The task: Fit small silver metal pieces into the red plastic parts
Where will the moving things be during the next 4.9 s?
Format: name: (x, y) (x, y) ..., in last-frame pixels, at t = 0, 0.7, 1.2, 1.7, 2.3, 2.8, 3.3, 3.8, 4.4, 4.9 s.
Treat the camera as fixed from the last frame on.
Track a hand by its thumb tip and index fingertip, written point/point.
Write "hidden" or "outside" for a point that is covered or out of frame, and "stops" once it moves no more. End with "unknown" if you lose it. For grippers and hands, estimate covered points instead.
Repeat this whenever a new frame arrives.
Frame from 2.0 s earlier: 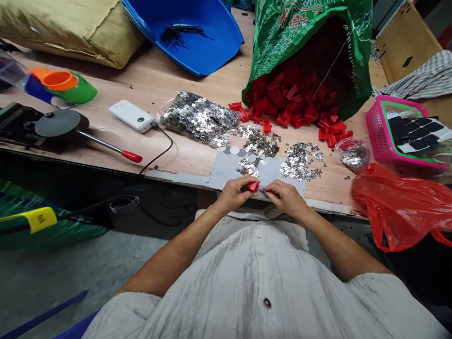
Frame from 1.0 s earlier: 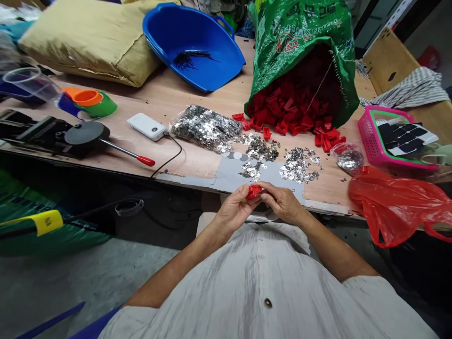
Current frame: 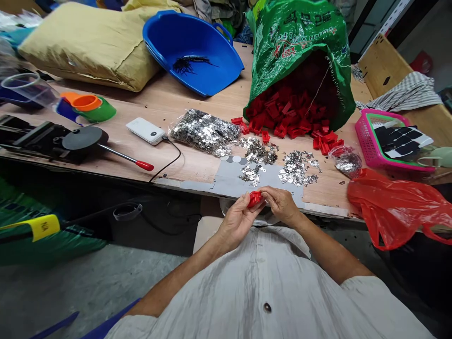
red plastic part: hidden (265, 139) (249, 177) (247, 191) (244, 188) (247, 194) (251, 198) (252, 198) (250, 197) (252, 202)
thin metal pick tool: hidden hidden hidden hidden hidden (274, 178) (274, 182) (275, 182) (269, 193) (267, 196)
left hand: (250, 193)/(251, 196) (252, 207)/(245, 208) (251, 197)/(243, 178) (250, 195)/(245, 180) (247, 194)/(243, 176) (246, 192)/(245, 184) (249, 200)/(253, 187) (247, 194)/(251, 191) (258, 203)/(253, 191) (261, 207)/(257, 193)
right hand: (263, 194)/(255, 193) (268, 145)/(266, 139) (252, 179)/(256, 183) (282, 149)/(281, 148) (275, 155)/(272, 154) (277, 180)/(274, 179) (275, 182)/(272, 182) (275, 182)/(274, 181) (268, 195)/(268, 194) (263, 197)/(260, 200)

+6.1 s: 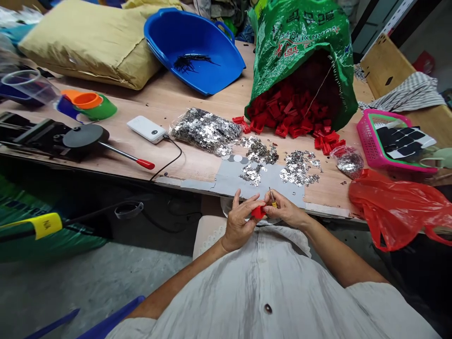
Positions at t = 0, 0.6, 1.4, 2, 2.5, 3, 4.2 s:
red plastic part: (258, 213) (255, 205) (255, 196) (258, 192) (253, 192) stops
thin metal pick tool: (273, 199) (285, 195) (286, 180) hidden hidden (263, 196) (263, 196)
left hand: (263, 217)/(266, 206) (260, 212)/(259, 201) (259, 198)/(258, 190) (260, 193)/(259, 179) (262, 201)/(257, 187) (259, 200)/(261, 186) (258, 200)/(260, 190)
right hand: (265, 207)/(267, 204) (280, 199)/(277, 194) (286, 182)/(284, 183) (269, 197)/(265, 199) (275, 195)/(265, 188) (268, 198)/(261, 197) (265, 197)/(260, 197)

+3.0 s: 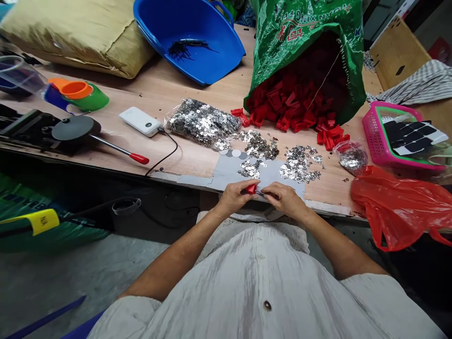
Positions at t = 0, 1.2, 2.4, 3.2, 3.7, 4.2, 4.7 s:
red plastic part: (251, 188) (251, 189) (256, 195) (253, 194) (251, 207) hidden hidden
left hand: (257, 197)/(260, 182) (257, 197)/(259, 186) (254, 189)/(251, 194) (249, 186)/(252, 190) (250, 196)/(250, 201) (244, 206)/(241, 201) (243, 206)/(237, 206)
right hand: (267, 196)/(260, 194) (264, 194)/(259, 193) (264, 203)/(256, 189) (262, 196)/(254, 190) (270, 185)/(263, 181) (269, 166)/(266, 162) (283, 131)/(285, 112)

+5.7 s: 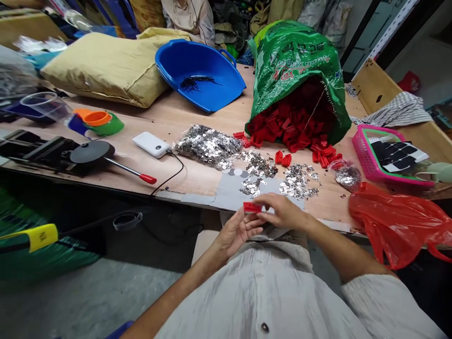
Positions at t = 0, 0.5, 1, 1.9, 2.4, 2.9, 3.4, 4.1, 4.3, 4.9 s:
red plastic part: (252, 207) (249, 214) (249, 210) (251, 220) (253, 221) (257, 214) (257, 219) (258, 221) (259, 218) (259, 212)
thin metal pick tool: hidden hidden (274, 185) (272, 196) (269, 204) (271, 198) (271, 206) (282, 205) hidden hidden
left hand: (245, 209)/(255, 209) (251, 220)/(250, 211) (254, 218)/(247, 204) (245, 206)/(261, 201) (250, 209)/(260, 197) (256, 219)/(257, 200) (263, 224)/(264, 213) (260, 228)/(259, 215) (260, 224)/(261, 211) (262, 217)/(260, 199)
right hand: (259, 214)/(252, 205) (268, 184)/(267, 182) (273, 187)/(273, 187) (260, 214)/(253, 215) (264, 208)/(258, 210) (263, 208)/(267, 205) (263, 215)/(267, 210) (278, 211)/(277, 205) (288, 194)/(286, 195) (284, 194)/(284, 194)

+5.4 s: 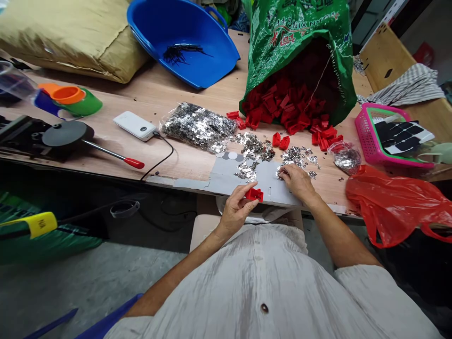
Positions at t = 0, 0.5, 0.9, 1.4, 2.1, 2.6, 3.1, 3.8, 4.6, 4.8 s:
thin metal pick tool: hidden (279, 174) (268, 193) (263, 194) (257, 195) (257, 195) (257, 195) (257, 195) hidden hidden
left hand: (257, 200)/(258, 184) (255, 197)/(253, 179) (252, 193)/(252, 175) (257, 200)/(257, 183) (252, 197)/(254, 186) (252, 197)/(254, 187) (254, 198)/(253, 189) (253, 197)/(254, 189) (249, 191)/(246, 197) (248, 189)/(251, 194)
right hand: (282, 174)/(279, 174) (275, 175)/(273, 175) (263, 194)/(260, 198) (262, 203)/(262, 196) (262, 197)/(257, 195) (262, 197)/(257, 196) (257, 196)/(253, 196) (260, 197)/(256, 197) (262, 202)/(253, 190) (261, 202)/(251, 192)

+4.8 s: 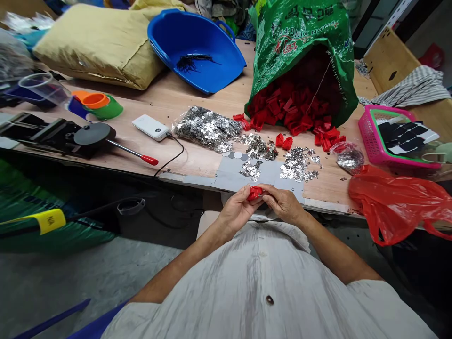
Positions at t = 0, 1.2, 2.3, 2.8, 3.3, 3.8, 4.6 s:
red plastic part: (287, 143) (289, 145) (244, 191) (249, 191) (250, 194) (253, 200) (257, 197)
thin metal pick tool: hidden hidden hidden (262, 188) (274, 182) (268, 190) hidden
left hand: (251, 184)/(254, 189) (257, 207)/(257, 212) (248, 196)/(245, 186) (254, 197)/(251, 185) (254, 200)/(252, 188) (257, 206)/(258, 194) (256, 200)/(256, 191)
right hand: (263, 197)/(254, 187) (290, 148)/(289, 149) (265, 169)/(263, 169) (259, 189)/(256, 190) (263, 186)/(261, 187) (259, 198)/(265, 195) (288, 178)/(286, 178)

